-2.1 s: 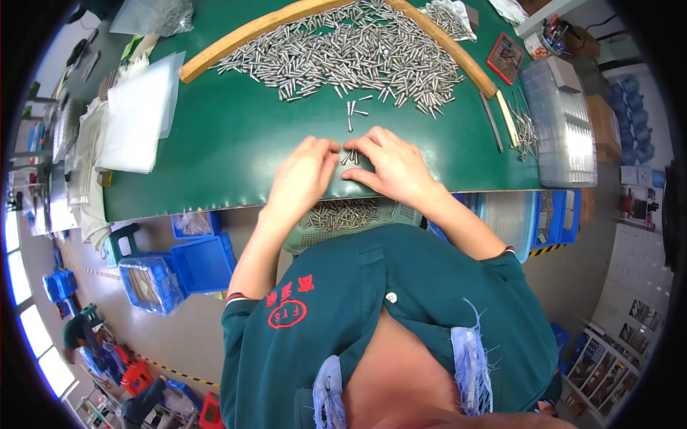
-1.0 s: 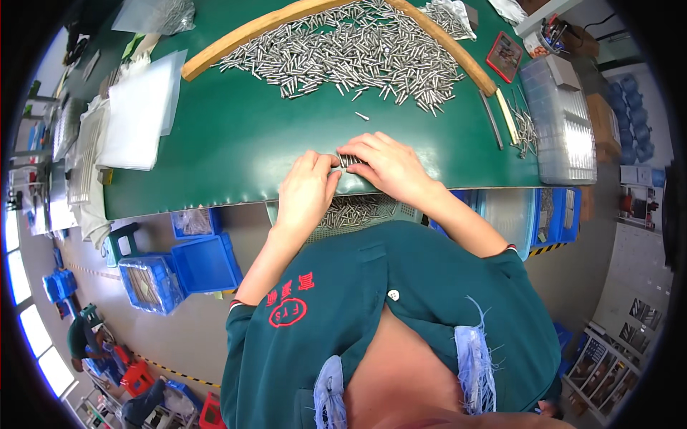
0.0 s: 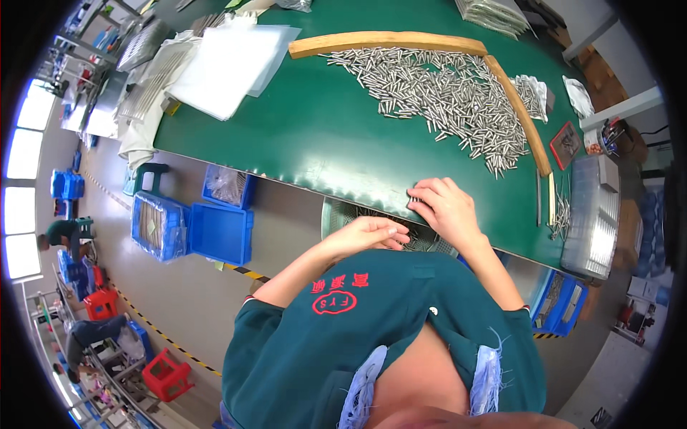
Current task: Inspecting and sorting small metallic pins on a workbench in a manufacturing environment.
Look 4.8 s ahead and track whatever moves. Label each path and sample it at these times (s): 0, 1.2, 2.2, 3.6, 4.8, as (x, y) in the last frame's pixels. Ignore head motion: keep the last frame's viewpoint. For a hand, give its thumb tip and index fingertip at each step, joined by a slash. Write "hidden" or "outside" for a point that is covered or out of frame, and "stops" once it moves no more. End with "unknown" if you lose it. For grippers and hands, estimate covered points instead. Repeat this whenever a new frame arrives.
bunch of small metal pins: (414, 199) (401, 214) (418, 212) hidden hidden
bunch of small metal pins: hidden hidden hidden (424, 174) (417, 189)
left hand: (396, 227)/(406, 229) (406, 218)/(413, 219) (405, 229)/(414, 226) (408, 179)/(413, 161) (411, 182)/(424, 171)
right hand: (413, 206)/(414, 195) (416, 216)/(408, 207) (420, 201)/(408, 204) (436, 184)/(439, 171) (415, 203)/(418, 192)

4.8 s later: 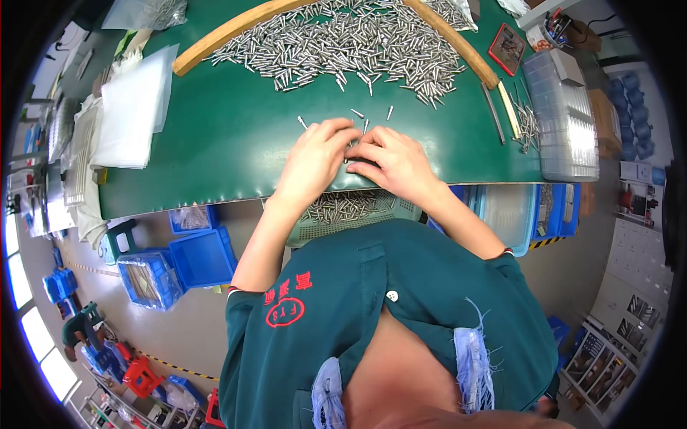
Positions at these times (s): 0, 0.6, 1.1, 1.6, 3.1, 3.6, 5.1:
bunch of small metal pins: (351, 152) (346, 155) (332, 158) (343, 162) (346, 159) (342, 153) (349, 189)
left hand: (342, 147)/(352, 131) (317, 133)/(329, 121) (320, 164)/(322, 155) (326, 171)/(325, 163) (347, 172)/(350, 162) (340, 165)/(342, 155) (343, 194)/(362, 193)
right hand: (355, 167)/(354, 154) (348, 165)/(351, 153) (343, 166)/(344, 155) (348, 173)/(340, 150) (451, 11)/(458, 2) (367, 132)/(362, 122) (354, 194)/(347, 183)

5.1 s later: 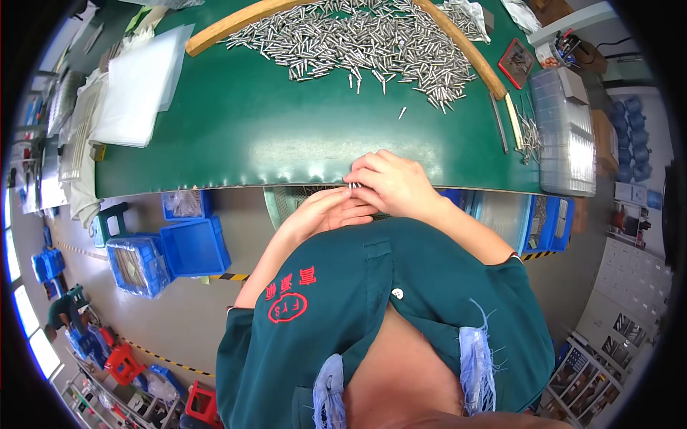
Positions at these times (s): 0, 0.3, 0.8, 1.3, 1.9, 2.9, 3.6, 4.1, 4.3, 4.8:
bunch of small metal pins: (353, 186) (352, 185) (351, 183) (345, 188) (367, 169) hidden hidden hidden hidden hidden
bunch of small metal pins: hidden hidden hidden hidden hidden hidden (362, 123) (357, 140) (360, 138) (352, 144)
left hand: (347, 189)/(365, 190) (358, 190)/(374, 195) (357, 183)/(365, 185) (362, 189)/(367, 192) (328, 172)/(339, 170) (313, 148)/(323, 141) (349, 127)/(348, 116) (335, 121)/(339, 108) (342, 135)/(352, 122) (344, 152)/(336, 144)
right hand: (358, 190)/(352, 178) (361, 207)/(355, 188) (362, 194)/(351, 177) (357, 183)/(349, 174) (369, 154)/(354, 161) (368, 164)/(358, 156) (374, 140)/(371, 114) (364, 151)/(359, 130) (367, 152)/(363, 130) (369, 152)/(367, 142)

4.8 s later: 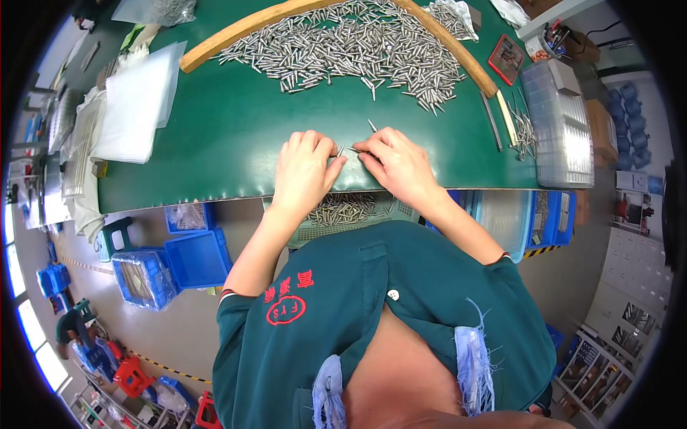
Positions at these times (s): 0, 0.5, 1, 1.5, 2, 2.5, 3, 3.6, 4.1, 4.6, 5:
bunch of small metal pins: (346, 151) (337, 157) (338, 160) (340, 166) (343, 178) (345, 191) (343, 195) (351, 197) hidden hidden hidden
left hand: (339, 160)/(330, 153) (332, 173)/(326, 160) (329, 172)/(323, 161) (332, 193)/(337, 191) (353, 196)/(370, 201) (350, 196)/(361, 196) (349, 200)/(356, 192) (312, 170)/(322, 161) (351, 106)/(341, 82) (343, 149)/(341, 133) (340, 152)/(347, 144)
right hand: (364, 158)/(361, 149) (344, 166)/(337, 150) (347, 166)/(341, 147) (341, 175)/(338, 161) (356, 209)/(349, 193) (354, 201)/(343, 183) (352, 199)/(344, 188) (355, 181)/(344, 185) (379, 106)/(385, 85) (373, 141)/(364, 128) (377, 139)/(367, 129)

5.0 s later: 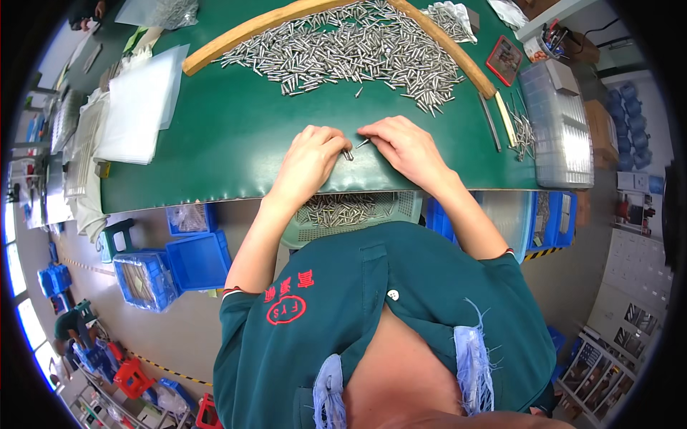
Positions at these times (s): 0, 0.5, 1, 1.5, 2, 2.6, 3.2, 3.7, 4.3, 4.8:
bunch of small metal pins: (351, 151) (350, 152) (349, 151) (345, 152) (348, 150) (348, 152) (350, 161) (343, 162) (344, 173) (347, 198)
left hand: (340, 154)/(347, 146) (339, 164)/(333, 154) (341, 164)/(336, 145) (347, 163)/(339, 138) (360, 160)/(350, 134) (344, 160)/(346, 142) (341, 165)/(340, 154) (331, 174)/(327, 168) (341, 202)/(356, 200) (354, 200)/(368, 204)
right hand: (376, 140)/(367, 130) (368, 157)/(359, 139) (359, 159)/(353, 139) (353, 154)/(352, 146) (376, 106)/(374, 103) (374, 139)/(364, 118) (366, 165)/(367, 157) (351, 174)/(336, 145) (346, 180)/(345, 169) (359, 202)/(347, 185)

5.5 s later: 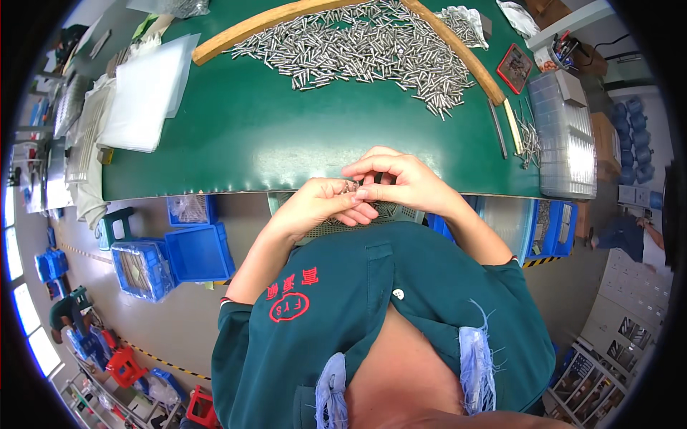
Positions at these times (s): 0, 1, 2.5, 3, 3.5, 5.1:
left hand: (360, 192)/(367, 202) (308, 152)/(316, 139) (349, 143)/(345, 127) (372, 137)/(367, 125) (356, 144)/(356, 136) (345, 139)/(347, 132)
right hand: (361, 195)/(349, 179) (357, 173)/(350, 171) (404, 141)/(407, 124) (382, 136)/(385, 130) (379, 148)/(386, 143) (361, 156)/(365, 146)

